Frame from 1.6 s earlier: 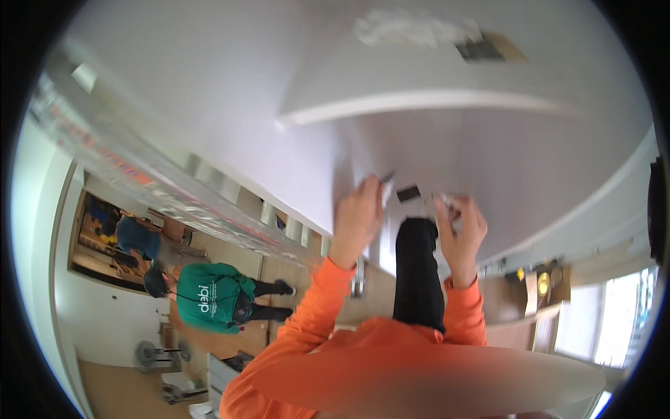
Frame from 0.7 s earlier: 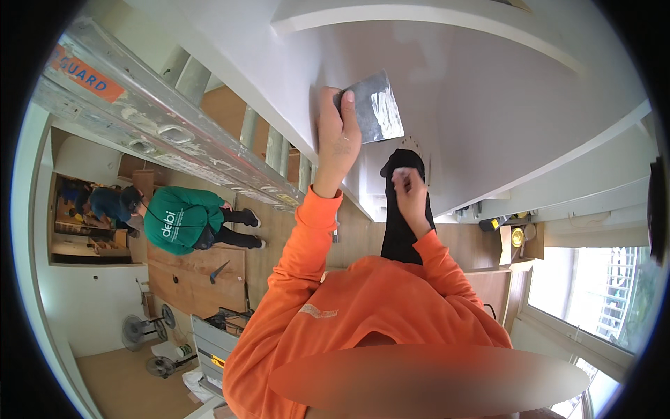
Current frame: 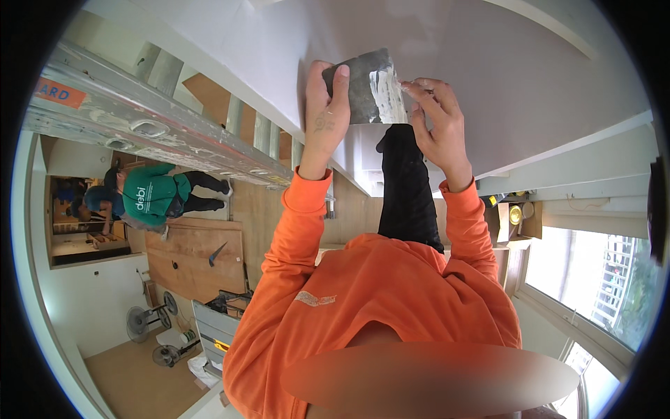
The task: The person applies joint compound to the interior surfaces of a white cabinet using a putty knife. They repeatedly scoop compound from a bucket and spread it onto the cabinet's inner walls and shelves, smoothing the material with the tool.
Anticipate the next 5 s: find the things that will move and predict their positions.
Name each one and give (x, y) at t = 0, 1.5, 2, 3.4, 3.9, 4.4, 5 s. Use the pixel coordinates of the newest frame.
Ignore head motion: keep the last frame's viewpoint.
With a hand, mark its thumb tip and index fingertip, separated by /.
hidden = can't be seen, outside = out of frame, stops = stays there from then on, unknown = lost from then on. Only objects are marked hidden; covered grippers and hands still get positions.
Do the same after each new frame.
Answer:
metal putty blade with white compound: (368, 88) (319, 68) (318, 68) (331, 60) (331, 58) (328, 68) (327, 67)
left hand: (344, 65)/(339, 74) (302, 49)/(299, 58) (300, 47)/(296, 53) (309, 43)/(307, 43) (306, 41)/(306, 40) (304, 50)/(300, 50) (303, 50)/(299, 54)
right hand: (421, 108)/(405, 86) (363, 72)/(345, 53) (364, 80)/(340, 63) (364, 95)/(347, 75) (357, 112)/(353, 93) (365, 87)/(347, 66) (367, 113)/(354, 92)

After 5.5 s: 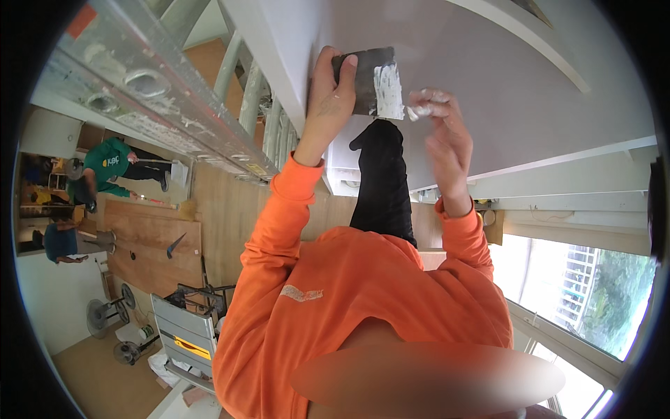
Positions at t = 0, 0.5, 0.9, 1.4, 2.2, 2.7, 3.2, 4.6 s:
metal putty blade with white compound: (371, 83) (367, 85) (365, 86) (364, 89) (365, 96) (367, 97) (368, 100) (368, 108)
left hand: (354, 58)/(344, 64) (354, 59)/(343, 60) (349, 60)/(341, 62) (348, 65)/(339, 66) (349, 78)/(342, 86) (348, 86)/(343, 88) (349, 91)/(345, 95) (350, 91)/(344, 86)
right hand: (428, 140)/(417, 114) (407, 123)/(396, 97) (399, 143)/(391, 119) (459, 58)/(450, 9) unknown

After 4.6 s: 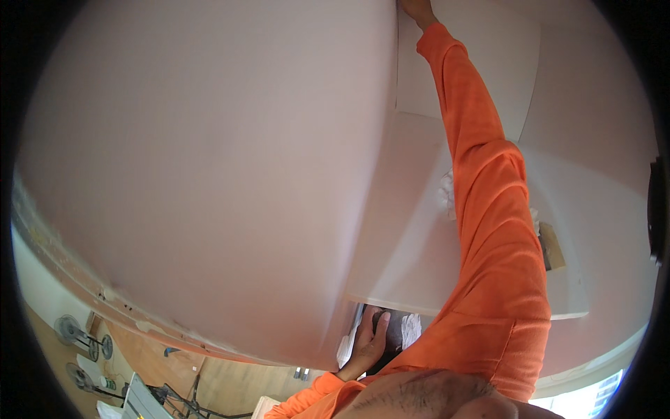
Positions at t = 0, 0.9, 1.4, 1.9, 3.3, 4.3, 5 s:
metal putty blade with white compound: (399, 330) (407, 311) (405, 308) (406, 312) (418, 316) (422, 308) (435, 307)
left hand: (387, 315)/(383, 307) (391, 295)/(387, 298) (390, 293)/(386, 291) (388, 297)/(383, 294) (407, 307)/(401, 284) (418, 304)/(409, 294) (430, 310)/(422, 298)
right hand: outside (422, 1)/outside unknown

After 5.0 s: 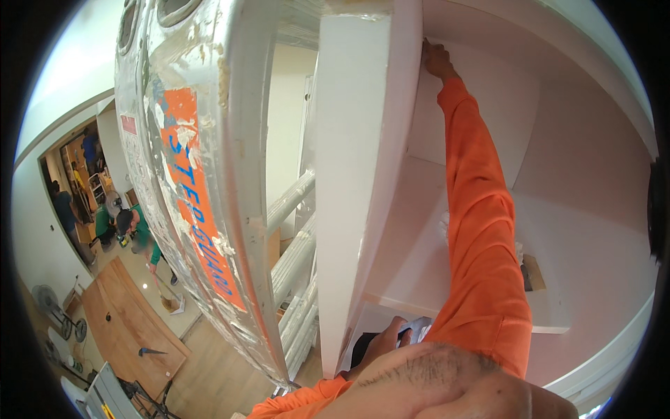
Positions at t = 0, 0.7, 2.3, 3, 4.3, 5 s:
right hand: (422, 53)/(423, 41) (423, 52)/(423, 36) (424, 70)/(422, 52) (431, 86)/(421, 63) (436, 123)/(426, 111) (418, 53)/(422, 33)

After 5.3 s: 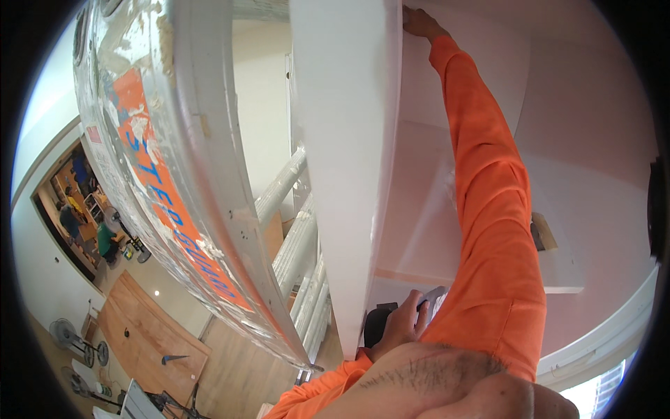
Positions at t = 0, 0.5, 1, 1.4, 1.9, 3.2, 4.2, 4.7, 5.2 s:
metal putty blade with white compound: (432, 304) (433, 302) (430, 301) (431, 300) (431, 301) (434, 303) (434, 300) (415, 298) (407, 304)
left hand: (426, 304)/(421, 302) (426, 302)/(420, 299) (425, 301)/(419, 297) (425, 300)/(419, 296) (426, 301)/(419, 300) (429, 301)/(423, 298) (427, 298)/(421, 293) (406, 287)/(400, 283) (398, 294)/(392, 291)
right hand: (403, 24)/(404, 6) (397, 18)/outside (396, 19)/(400, 1) (401, 22)/(402, 4) (418, 30)/(410, 11) (422, 66)/(407, 51) (436, 50)/(427, 39) (521, 298)/(523, 254) (539, 332)/(575, 356)

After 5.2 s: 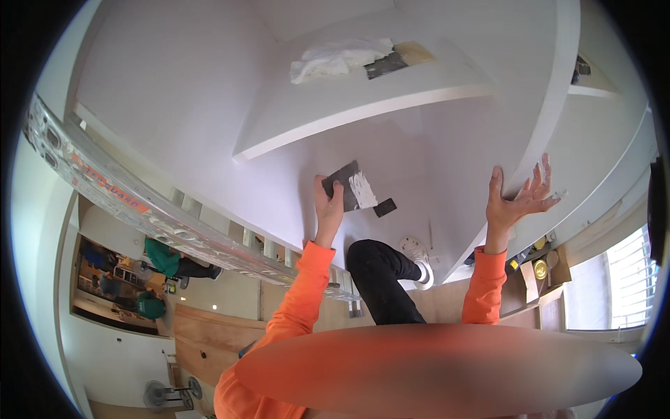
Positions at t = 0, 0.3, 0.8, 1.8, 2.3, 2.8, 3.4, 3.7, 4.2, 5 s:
metal putty blade with white compound: (351, 188) (349, 221) (362, 302) (362, 333) (404, 312) (387, 316) (346, 326) (341, 329) (348, 339) (290, 349)
left hand: (336, 182)/(331, 182) (339, 212)/(333, 208) (352, 293)/(347, 293) (358, 328)/(354, 327) (394, 313)/(393, 314) (378, 321)/(377, 322) (339, 331)/(336, 331) (334, 335)/(329, 338) (345, 344)/(347, 347) (288, 353)/(289, 356)
right hand: (501, 170)/(562, 190) (495, 167)/(553, 185) (503, 163)/(568, 176) unknown

